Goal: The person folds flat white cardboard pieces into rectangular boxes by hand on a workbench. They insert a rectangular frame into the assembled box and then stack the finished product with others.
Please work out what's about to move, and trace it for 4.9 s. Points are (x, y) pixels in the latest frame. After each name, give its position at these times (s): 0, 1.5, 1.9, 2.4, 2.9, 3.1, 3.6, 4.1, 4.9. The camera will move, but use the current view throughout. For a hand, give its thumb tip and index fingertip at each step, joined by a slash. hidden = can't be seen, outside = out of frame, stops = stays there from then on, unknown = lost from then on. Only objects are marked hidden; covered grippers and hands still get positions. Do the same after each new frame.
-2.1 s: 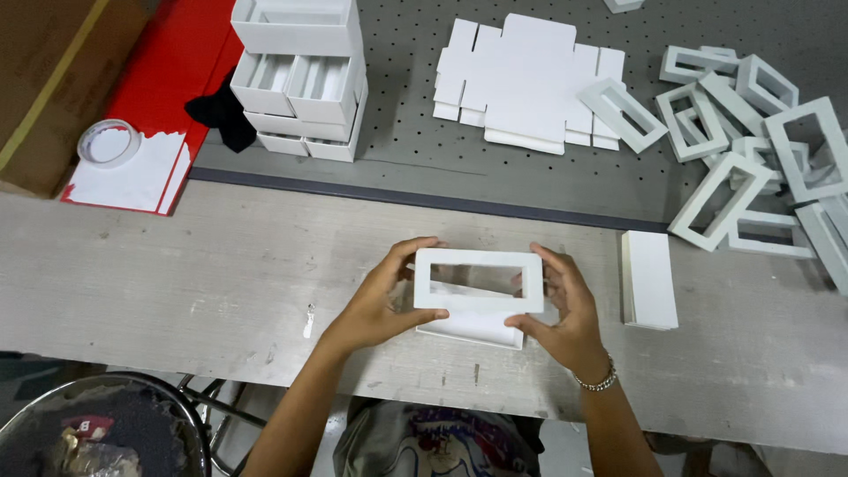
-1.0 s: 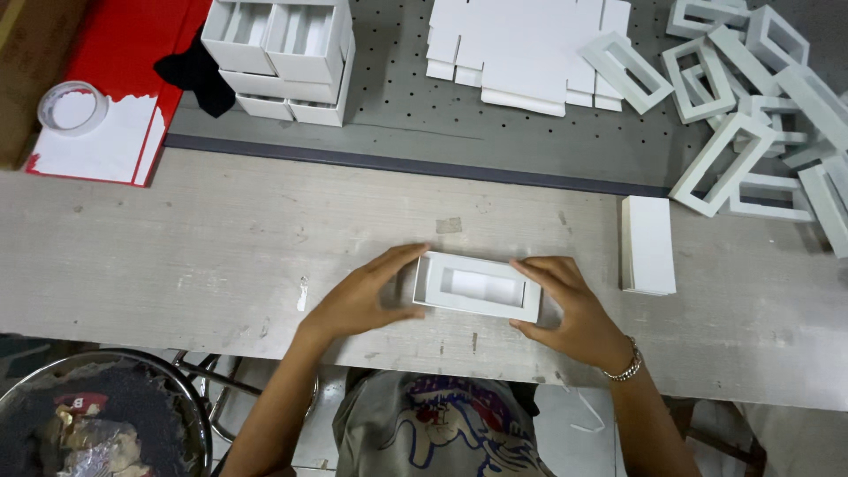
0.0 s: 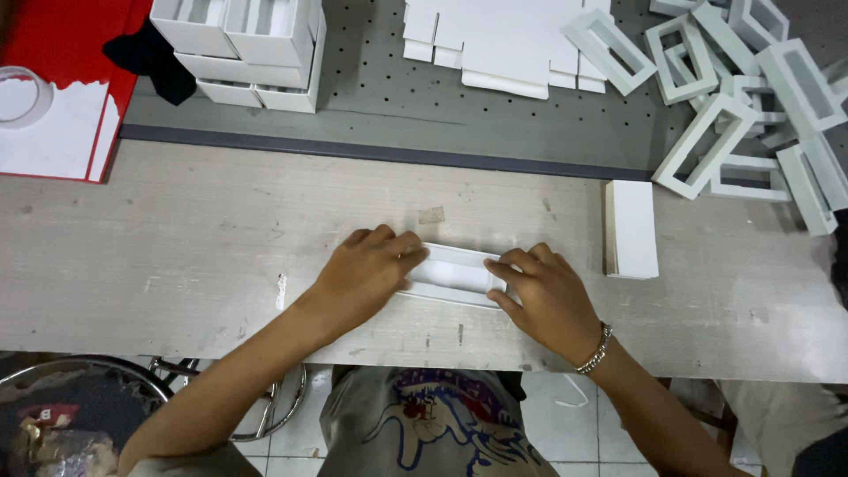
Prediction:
white rectangular frame insert: (453, 274) (423, 250) (215, 1) outside outside outside outside outside hidden
assembled white cardboard box: (453, 277) (422, 253) (209, 7) outside outside stops
flat white die-cut cardboard sheet: (507, 24) (507, 24) (507, 24) (507, 24) (507, 24) (515, 6) outside (522, 104) (463, 229)
left hand: (404, 281)/(417, 257) (402, 275)/(423, 270) (165, 47)/(240, 22) (167, 22)/outside (408, 227)/(409, 193) (413, 230)/(414, 198) (413, 228)/(415, 204) (457, 193)/(471, 140) (404, 279)/(428, 260)
right hand: (493, 293)/(488, 269) (484, 299)/(488, 257) (502, 266)/(505, 245) (497, 267)/(495, 251) (516, 79)/(523, 49) (516, 83)/(507, 65) (542, 34)/(536, 37) (503, 177)/(537, 144) (510, 292)/(488, 257)

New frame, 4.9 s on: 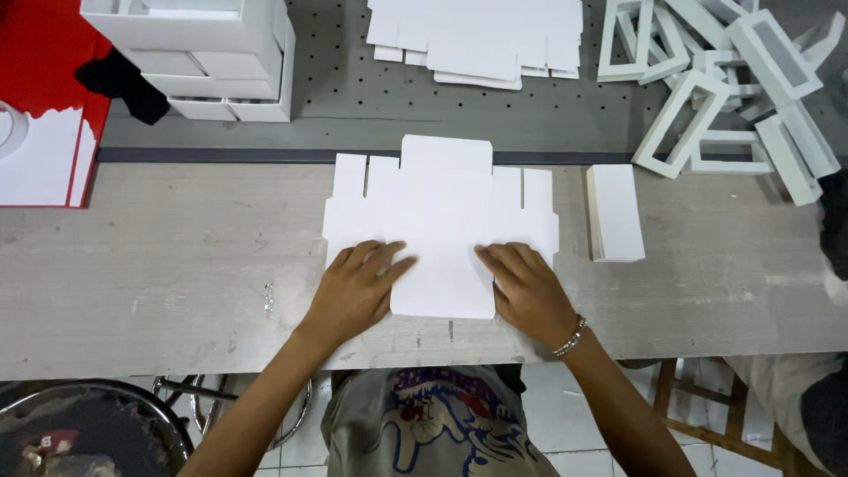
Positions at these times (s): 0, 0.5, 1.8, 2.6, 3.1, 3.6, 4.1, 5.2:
flat white die-cut cardboard sheet: (443, 227) (442, 219) (442, 222) (440, 206) (440, 205) (434, 212) (432, 217) (433, 258)
left hand: (388, 281)/(412, 260) (405, 239)/(396, 221) (405, 291)/(421, 279) (427, 293)/(433, 250) (439, 340)/(434, 250) (419, 270)/(425, 248) (418, 240)/(435, 217) (417, 290)/(443, 284)
right hand: (497, 286)/(473, 253) (485, 242)/(502, 213) (473, 300)/(457, 285) (469, 277)/(468, 251) (445, 309)/(455, 251) (460, 272)/(453, 245) (461, 235)/(448, 217) (481, 215)/(495, 174)

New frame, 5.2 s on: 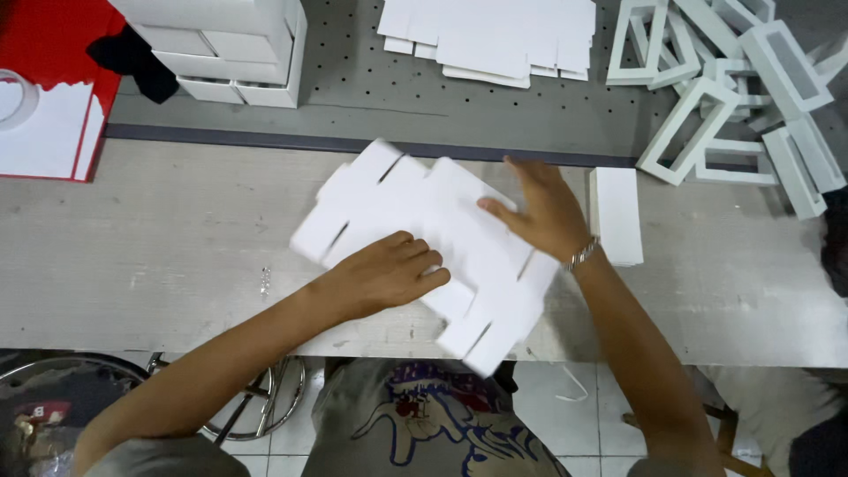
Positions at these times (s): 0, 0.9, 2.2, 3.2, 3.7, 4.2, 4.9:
flat white die-cut cardboard sheet: (431, 249) (412, 221) (418, 228) (419, 221) stops
left hand: (413, 281)/(439, 275) (383, 294)/(429, 257) (414, 305)/(412, 223) (389, 286)/(402, 276) (395, 262)/(411, 234) (415, 341)/(408, 252) (406, 270)/(409, 245)
right hand: (480, 209)/(496, 170) (475, 302)/(483, 312) (446, 248)/(449, 205) (463, 296)/(449, 275) (455, 265)/(447, 230) (407, 323)/(420, 262) (437, 275)/(429, 243)

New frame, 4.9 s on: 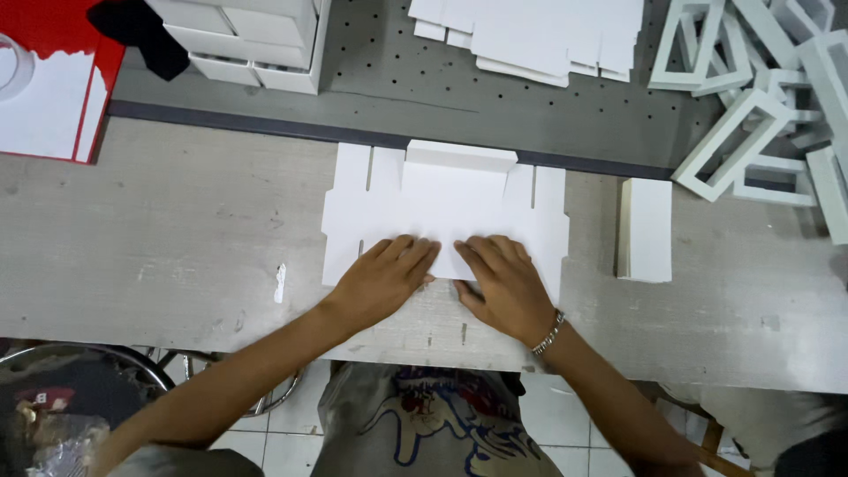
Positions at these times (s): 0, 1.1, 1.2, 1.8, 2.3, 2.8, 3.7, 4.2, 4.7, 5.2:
flat white die-cut cardboard sheet: (445, 223) (445, 220) (445, 217) (449, 250) (472, 246) (473, 198) (443, 243) (465, 250) (460, 245) (460, 235)
left hand: (430, 278)/(434, 251) (441, 267)/(446, 194) (435, 272)/(447, 194) (425, 276)/(441, 261) (408, 328)/(405, 261) (442, 338)/(459, 270) (413, 383)/(445, 316) (402, 345)/(439, 321) (420, 310)/(424, 288) (431, 292)/(442, 285)
right hand: (461, 283)/(454, 249) (425, 307)/(453, 210) (412, 321)/(442, 207) (523, 226)/(555, 161) (568, 234)/(577, 218) (530, 245)/(573, 219) (470, 368)/(478, 293) (489, 356)/(470, 317) (492, 316)/(492, 280) (482, 295)/(477, 281)

